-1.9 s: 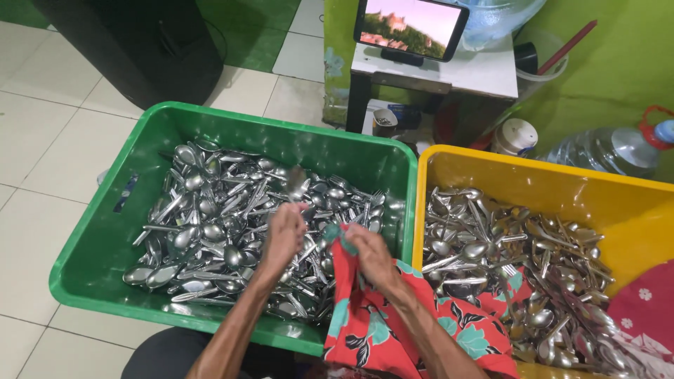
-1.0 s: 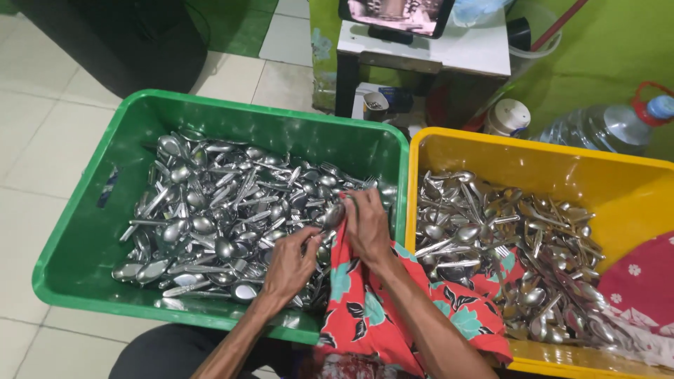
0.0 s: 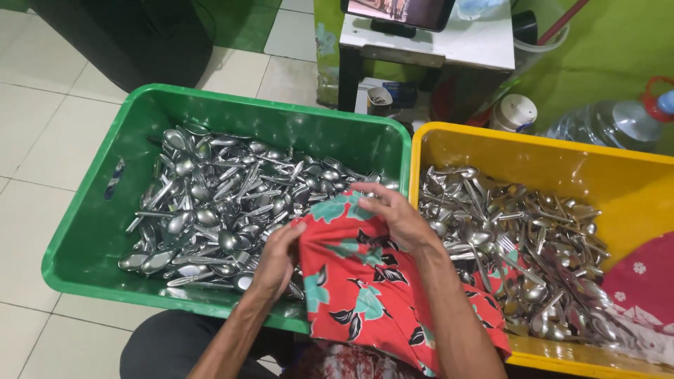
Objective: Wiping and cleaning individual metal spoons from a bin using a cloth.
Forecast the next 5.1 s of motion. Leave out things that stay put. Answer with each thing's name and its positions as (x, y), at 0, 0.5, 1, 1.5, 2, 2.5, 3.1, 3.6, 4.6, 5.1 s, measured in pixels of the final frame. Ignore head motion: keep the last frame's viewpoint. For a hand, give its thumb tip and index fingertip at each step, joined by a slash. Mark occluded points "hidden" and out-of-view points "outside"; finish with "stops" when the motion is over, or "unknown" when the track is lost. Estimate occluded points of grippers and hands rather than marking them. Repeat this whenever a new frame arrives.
red floral cloth: (374, 290) (373, 288) (384, 294) (378, 295) (384, 297) (381, 296) (382, 303) (382, 300) (380, 300) (378, 307)
metal spoon: hidden hidden hidden hidden hidden hidden (204, 150) (288, 222) (329, 244) (297, 212)
left hand: (306, 223)/(308, 231) (302, 237)/(299, 240) (314, 220)/(303, 208) (317, 212)/(315, 212) (258, 173)/(251, 182) (259, 173)/(252, 180) (217, 145)/(217, 148) (256, 183)/(258, 195) (299, 196)/(304, 203) (274, 178)/(280, 183)
right hand: (356, 202)/(351, 184) (354, 229)/(345, 218) (352, 221)/(344, 210) (335, 231)/(340, 234) (319, 223)/(328, 220) (318, 229)/(320, 236) (327, 228)/(338, 241) (339, 221)/(345, 230) (324, 226)/(324, 232) (315, 233)/(318, 244)

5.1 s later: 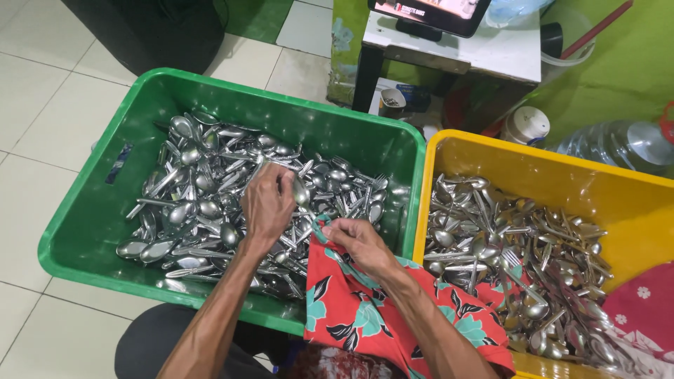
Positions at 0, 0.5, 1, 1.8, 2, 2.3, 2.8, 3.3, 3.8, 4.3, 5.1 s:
red floral cloth: (384, 311) (384, 309) (394, 309) (398, 306) (397, 303) stops
metal spoon: (306, 208) (320, 200) (288, 175) (349, 222) (345, 216) (328, 205) (345, 215) (339, 215) (340, 211) (338, 205) (343, 218)
left hand: (286, 172)/(291, 178) (320, 203)/(322, 220) (294, 187)/(312, 192) (332, 226)/(344, 242) (328, 223)/(339, 240) (319, 217)/(329, 221) (332, 224)/(341, 235) (323, 217)/(330, 225) (333, 223)/(342, 231) (339, 219)/(345, 225) (351, 227)/(350, 240)
right hand: (325, 232)/(328, 243) (338, 224)/(340, 236) (336, 227)/(339, 222) (363, 197)/(365, 202) (361, 192)/(368, 196) (376, 189)/(376, 186) (369, 189)/(365, 193) (383, 188)/(380, 181) (382, 186)/(380, 188) (352, 210)/(350, 203) (376, 210)/(372, 211)

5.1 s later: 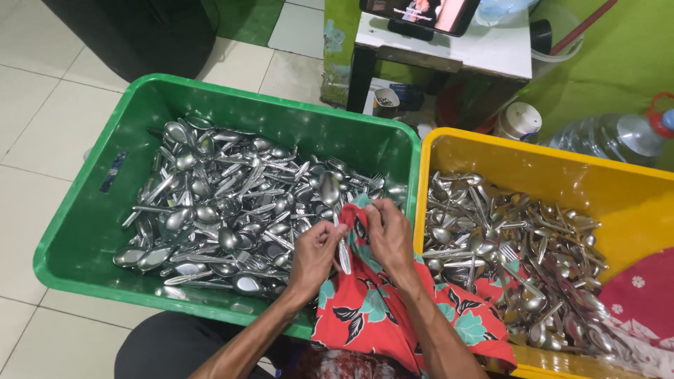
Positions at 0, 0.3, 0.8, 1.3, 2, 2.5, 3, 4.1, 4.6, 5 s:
red floral cloth: (390, 300) (389, 299) (391, 305) (392, 312) (395, 311) (392, 303) (393, 304) (387, 295) (407, 295) (474, 378)
metal spoon: (337, 219) (339, 226) (349, 238) (315, 218) (305, 207) (336, 213) (329, 222) hidden hidden hidden
left hand: (345, 228)/(345, 241) (348, 232)/(345, 249) (347, 252)/(343, 264) (308, 192)/(325, 217) (296, 194)/(326, 208) (323, 222)/(336, 225) (326, 232)/(333, 227) (439, 223)/(433, 199) (356, 285)/(351, 299) outside
right hand: (369, 210)/(366, 211) (369, 208)/(358, 209) (349, 224)/(346, 228) (329, 232)/(328, 247) (330, 233)/(328, 245) (341, 209)/(343, 204) (344, 207)/(343, 200) (340, 225)/(341, 212) (407, 262)/(391, 235) outside/(569, 378)

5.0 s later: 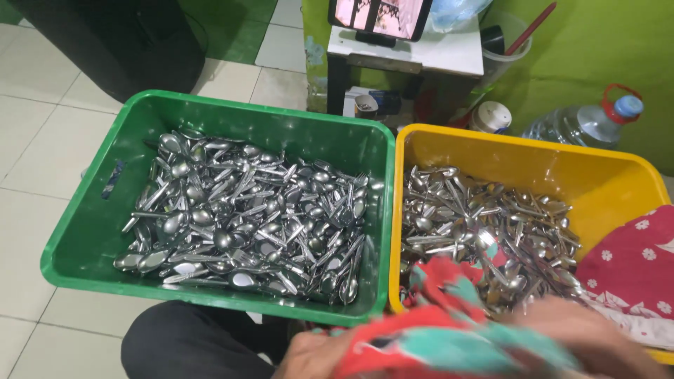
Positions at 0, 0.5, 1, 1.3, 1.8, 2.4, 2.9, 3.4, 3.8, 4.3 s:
red floral cloth: (442, 332) (398, 262) (391, 269) (387, 268) (371, 281) (369, 275) (373, 280) (373, 279) (369, 265) (372, 278)
metal spoon: hidden hidden hidden hidden hidden (240, 173) (232, 158) (259, 173) (282, 186) (313, 203)
left hand: (381, 361)/(395, 328) (373, 191)/(382, 176) (377, 217)/(379, 216) (371, 211)/(379, 201) (257, 210)/(256, 211) (241, 180)/(235, 184) (245, 168)/(243, 164) (283, 264)/(291, 261) (271, 252)/(266, 240) (298, 218)/(310, 228)
right hand: (533, 339)/(532, 333) (456, 246)/(455, 261) (409, 217)/(388, 222) (383, 218)/(381, 201) (330, 219)/(334, 219) (329, 213)/(336, 221) (331, 211)/(339, 218) (342, 205)/(347, 210) (357, 175)/(357, 170) (322, 200)/(321, 189)

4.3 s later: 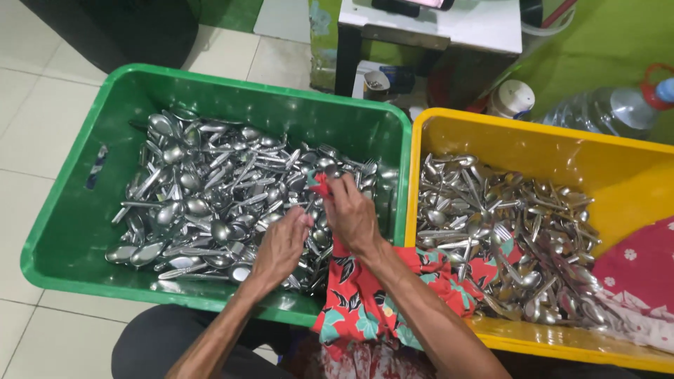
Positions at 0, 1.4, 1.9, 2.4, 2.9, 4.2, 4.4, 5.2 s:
red floral cloth: (379, 282) (369, 271) (368, 275) (368, 284) (368, 284) (367, 283) (368, 279) (369, 273)
metal spoon: (315, 200) (274, 207) (305, 223) (286, 201) (273, 207) (299, 188) (276, 185) (322, 210)
left hand: (299, 218)/(312, 227) (283, 219)/(282, 224) (291, 204)/(288, 223) (284, 188)/(282, 211) (254, 179)/(259, 203) (304, 210)/(305, 201) (288, 202)/(293, 196) (303, 218)/(300, 213)
right hand: (325, 196)/(325, 184) (352, 176)/(349, 174) (323, 195)/(327, 188) (300, 229)/(304, 223) (314, 214)/(315, 214) (320, 204)/(316, 210) (334, 198)/(329, 199) (348, 189)/(345, 191)

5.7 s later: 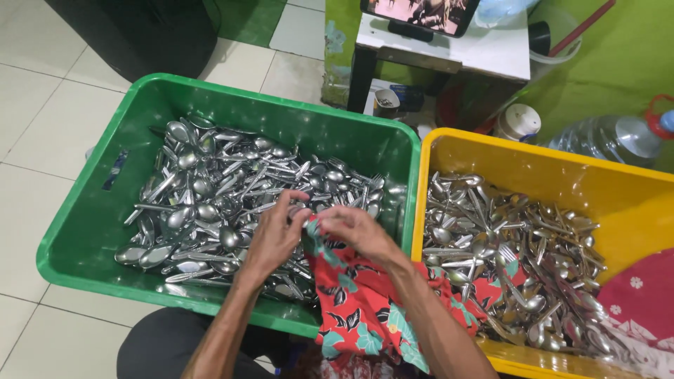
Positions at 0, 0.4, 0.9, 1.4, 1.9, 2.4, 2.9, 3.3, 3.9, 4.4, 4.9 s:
metal spoon: (313, 217) (304, 218) (342, 193) (302, 213) (316, 207) (324, 212) (320, 210) hidden hidden hidden hidden
left hand: (306, 213)/(309, 202) (290, 205)/(288, 184) (355, 254)/(337, 268) (307, 209)/(326, 208) (309, 211)/(324, 220) (315, 224)/(329, 232) (313, 225)/(324, 223) (427, 230)/(427, 202) (226, 206)/(217, 201) (222, 176)/(215, 173) (228, 166)/(237, 173)
right hand: (324, 225)/(318, 220) (326, 240)/(320, 244) (353, 202)/(345, 201) (321, 228)/(317, 228) (338, 206)/(341, 190) (351, 195)/(354, 191) (347, 198)/(349, 198) (334, 229)/(336, 220) (340, 202)/(344, 209) (340, 208)/(346, 209) (351, 203)/(357, 202)

